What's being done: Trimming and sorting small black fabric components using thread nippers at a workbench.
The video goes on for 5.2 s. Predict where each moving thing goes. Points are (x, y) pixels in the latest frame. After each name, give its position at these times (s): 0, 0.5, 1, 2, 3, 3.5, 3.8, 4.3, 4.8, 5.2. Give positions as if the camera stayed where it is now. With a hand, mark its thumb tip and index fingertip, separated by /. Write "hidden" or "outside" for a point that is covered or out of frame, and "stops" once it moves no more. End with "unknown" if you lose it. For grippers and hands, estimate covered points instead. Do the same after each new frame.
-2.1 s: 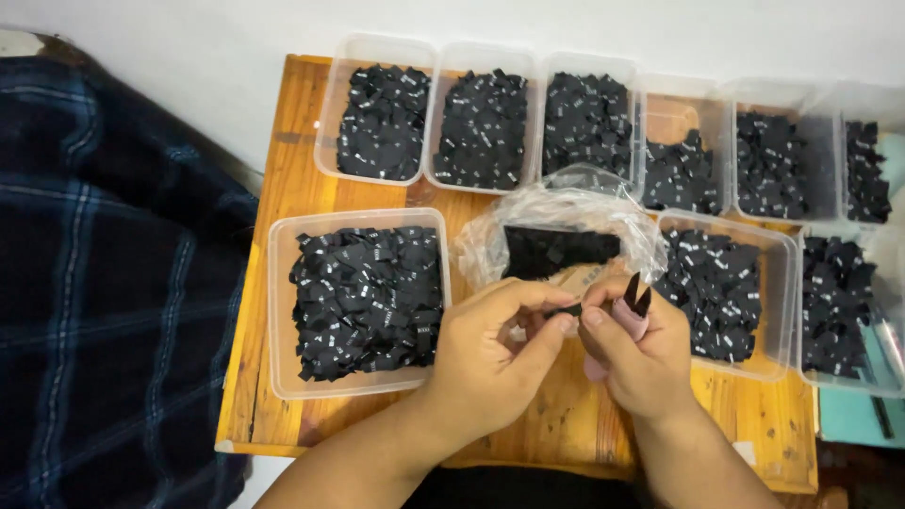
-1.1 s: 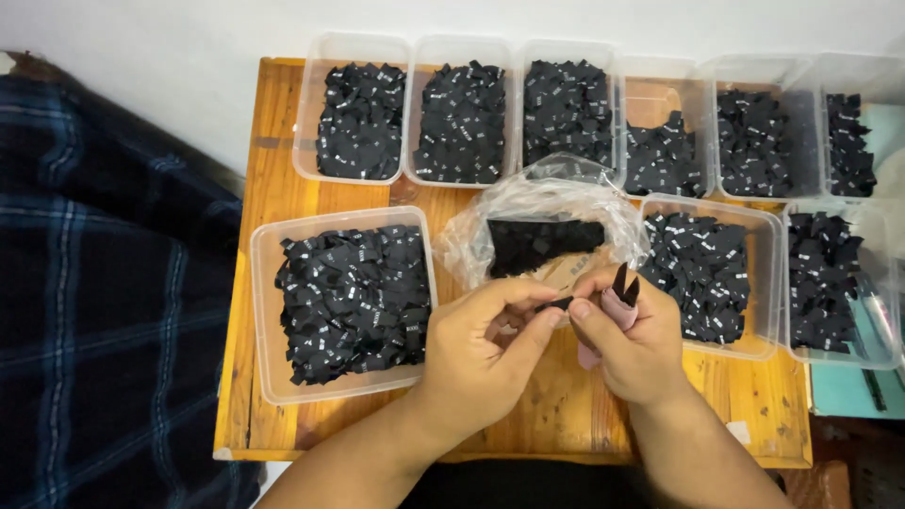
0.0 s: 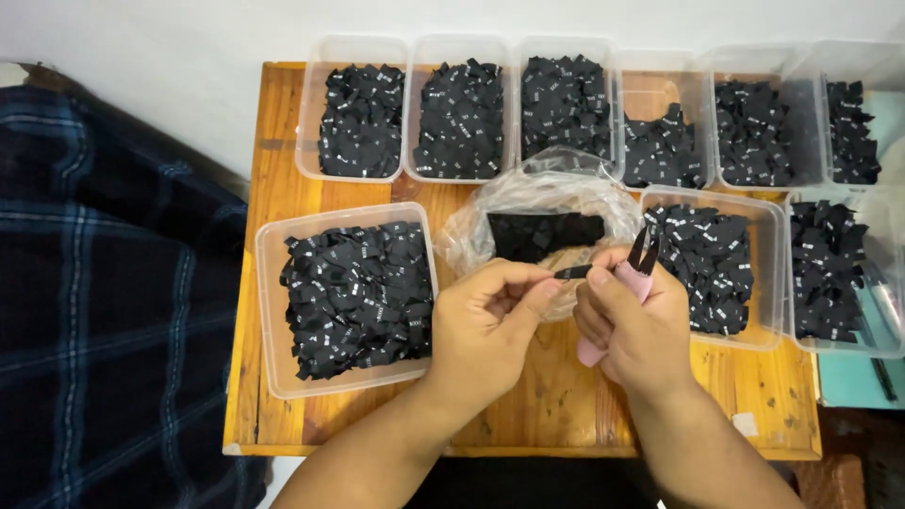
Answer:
pink-handled thread nippers: (632, 280) (635, 286) (640, 281) (702, 165) (710, 231) (667, 305) (616, 337) (633, 319) (653, 295) (643, 253)
left hand: (557, 284)/(554, 276) (540, 271)/(547, 251) (549, 277)/(553, 274) (486, 297)/(536, 252) (528, 349)/(571, 304) (370, 292)/(385, 272) (352, 306)/(377, 289) (382, 298)/(378, 304) (416, 312)/(419, 307) (579, 284)/(569, 248)
right hand: (593, 272)/(589, 270) (597, 275)/(593, 272) (601, 271)/(595, 271) (658, 148)/(667, 171) (665, 214)/(655, 192) (628, 289)/(616, 259) (578, 325)/(569, 292) (599, 304)/(583, 277) (618, 284)/(601, 254) (604, 246)/(584, 243)

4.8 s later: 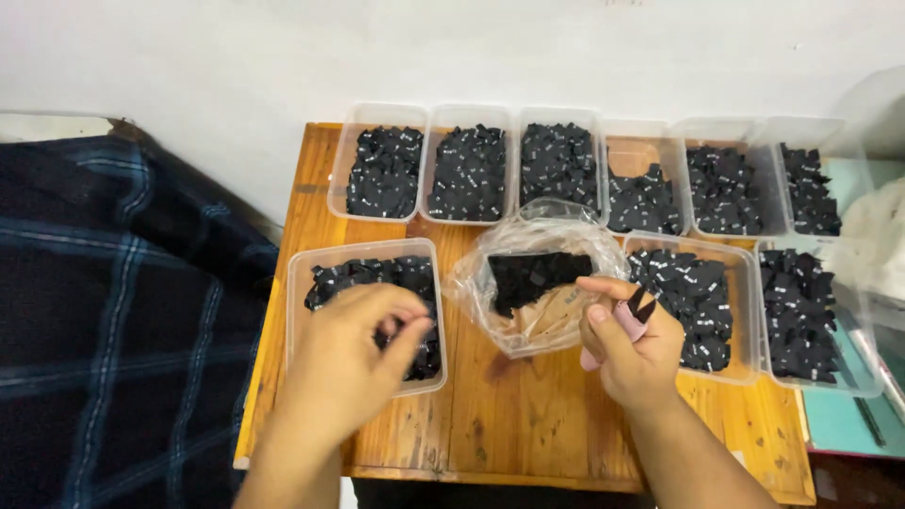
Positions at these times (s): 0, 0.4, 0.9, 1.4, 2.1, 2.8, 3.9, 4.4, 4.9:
pink-handled thread nippers: (629, 318) (617, 280) (596, 306) (598, 304) (611, 296) (598, 302) (595, 305) stops
small black fabric label: hidden (558, 276) (549, 302) (544, 301) (559, 294) (542, 298) (547, 302) stops
left hand: (422, 324)/(425, 319) (560, 301)/(551, 270) (543, 310)/(533, 285) (532, 303)/(545, 280) (545, 318)/(541, 272) (537, 300)/(545, 287) (537, 302)/(539, 301) (539, 304)/(545, 304) (544, 309)/(546, 303)
right hand: (599, 308)/(584, 282) (583, 273)/(569, 271) (558, 301)/(559, 304) (568, 302)/(556, 299) (578, 290)/(576, 297) (567, 301)/(559, 297) (563, 307)/(559, 301) (564, 303)/(556, 308) (559, 306)/(556, 312)

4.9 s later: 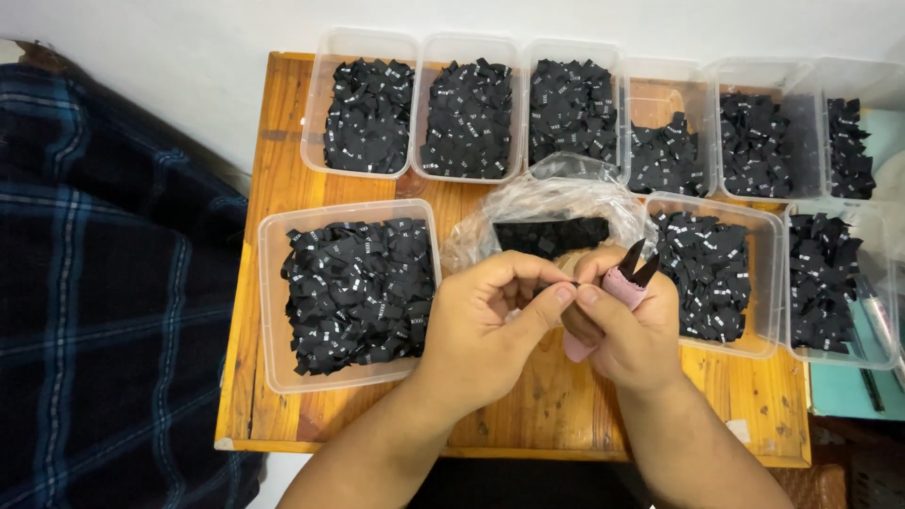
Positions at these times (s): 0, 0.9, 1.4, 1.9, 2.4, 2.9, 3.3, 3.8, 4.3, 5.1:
pink-handled thread nippers: (622, 287) (571, 290) (568, 295) (577, 297) (578, 299) (580, 297) (582, 299) (585, 302) (582, 296) (567, 297)
small black fabric label: (574, 284) (541, 261) (545, 266) (548, 271) (548, 274) (548, 274) (555, 279) (555, 280) (538, 267) (524, 274)
left hand: (569, 292)/(570, 284) (531, 267)/(540, 264) (536, 271)/(545, 276) (541, 275)/(547, 282) (542, 277)/(548, 281) (540, 276)/(546, 280) (544, 281)/(551, 280) (548, 285)/(552, 283) (530, 272)/(537, 270) (515, 268)/(529, 270)
right hand: (583, 286)/(578, 292) (576, 294)/(547, 292) (568, 308)/(546, 292) (566, 308)/(548, 286) (567, 302)/(554, 289) (570, 298)/(556, 284) (567, 305)/(555, 287) (569, 307)/(557, 288) (571, 301)/(556, 297) (554, 297)/(541, 297)

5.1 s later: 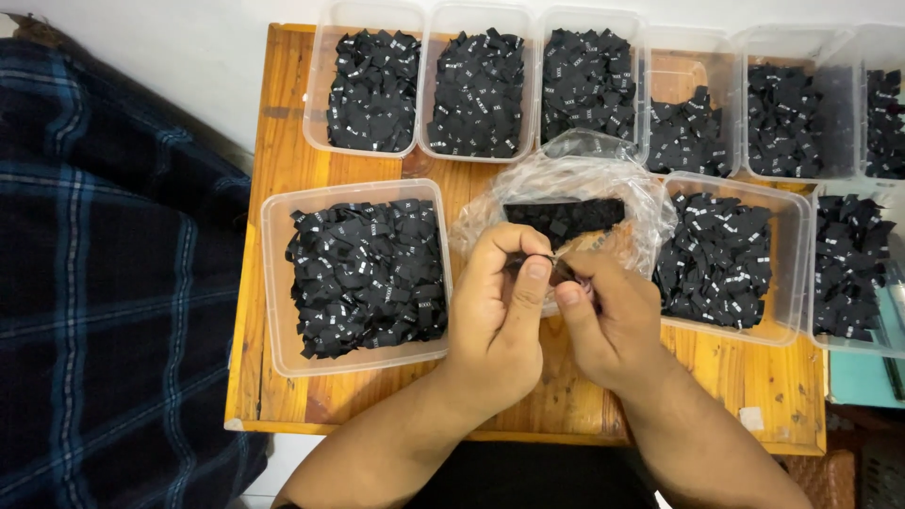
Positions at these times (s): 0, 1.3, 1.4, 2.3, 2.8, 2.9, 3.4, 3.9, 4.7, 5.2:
pink-handled thread nippers: (581, 283) (617, 277) (594, 273) stops
small black fabric label: (537, 260) (561, 254) (554, 250) (550, 255) (554, 256) (553, 256) (552, 253) (557, 255) stops
left hand: (529, 253)/(543, 256) (552, 255)/(555, 247) (545, 253)/(547, 242) (550, 258)/(551, 246) stops
right hand: (567, 283)/(554, 283) (585, 272)/(581, 268) (589, 276)/(563, 269) (576, 275)/(555, 274) (577, 273)/(554, 275) (576, 272)/(552, 274) (582, 270)/(558, 282) (582, 270)/(565, 285) (578, 271)/(560, 281) (576, 272)/(560, 277)

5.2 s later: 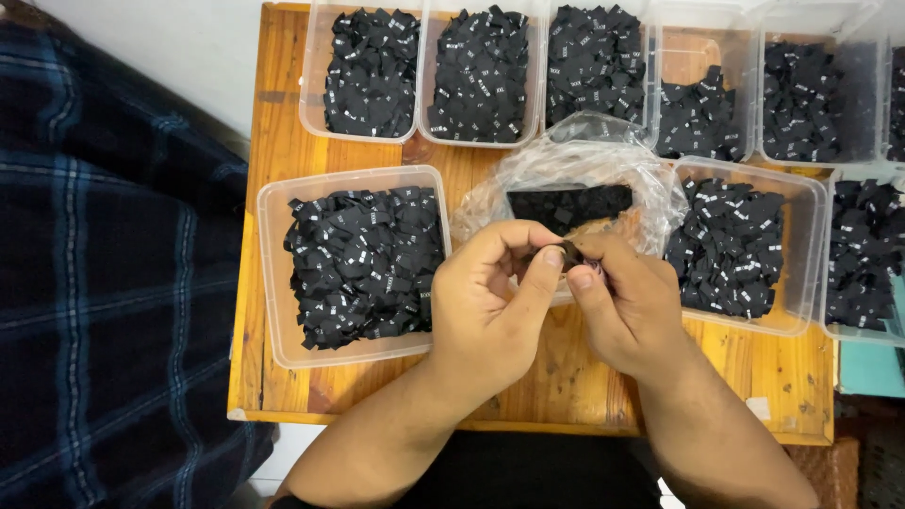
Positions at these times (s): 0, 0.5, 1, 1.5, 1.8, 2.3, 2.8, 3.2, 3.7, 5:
pink-handled thread nippers: (593, 266) (589, 263) (631, 257) (600, 284) (600, 289) (593, 290) stops
small black fabric label: (564, 249) (567, 250) (571, 253) (592, 267) (594, 271) (592, 273) (590, 272) (590, 270) (592, 272) (594, 279)
left hand: (554, 248)/(558, 239) (554, 250)/(562, 241) (563, 257)/(568, 254) (581, 267)/(587, 262) (584, 272)/(588, 267) (585, 275)/(591, 278) (584, 275)/(587, 278) (585, 274)/(590, 275) (586, 276)/(589, 279) (587, 280)/(589, 289)
right hand: (581, 262)/(564, 267) (578, 263)/(562, 267) (636, 263)/(596, 274) (592, 291)/(569, 279) (594, 295)/(571, 287) (596, 299)/(575, 293) (598, 300)/(575, 295) (599, 299)/(577, 289) (599, 300)/(573, 299) (598, 305)/(576, 301)

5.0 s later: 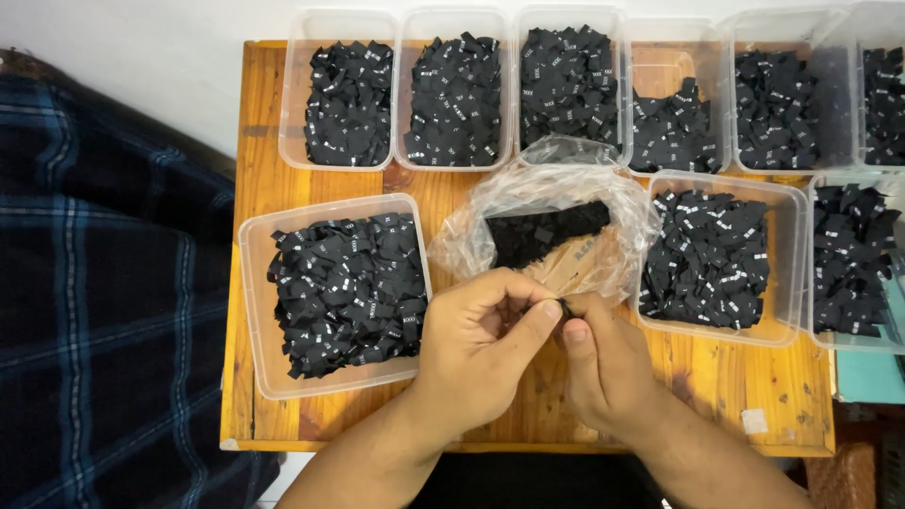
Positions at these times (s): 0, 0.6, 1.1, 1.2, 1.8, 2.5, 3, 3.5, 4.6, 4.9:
pink-handled thread nippers: (570, 314) (569, 313) (567, 305) (564, 304) (559, 295) (609, 309) (627, 320) (622, 318) (638, 310) (637, 316)
small black fabric label: (560, 304) (559, 305) (558, 299) (557, 297) (551, 289) (559, 289) (570, 308) (574, 297) (579, 296) (575, 307)
left hand: (554, 305)/(556, 314) (551, 306)/(554, 315) (552, 302)/(555, 314) (552, 300)/(555, 312) (548, 293)/(551, 307) (551, 290)/(559, 277) (571, 318)/(572, 249) (562, 311)/(560, 246) (575, 308)/(581, 285) (562, 302)/(587, 297)
right hand: (573, 326)/(555, 321) (573, 326)/(553, 319) (569, 317)/(555, 325) (569, 316)/(555, 326) (564, 307)/(555, 328) (638, 299)/(586, 302) (593, 312)/(583, 291) (586, 307)/(584, 317) (600, 303)/(592, 299) (597, 308)/(594, 300)

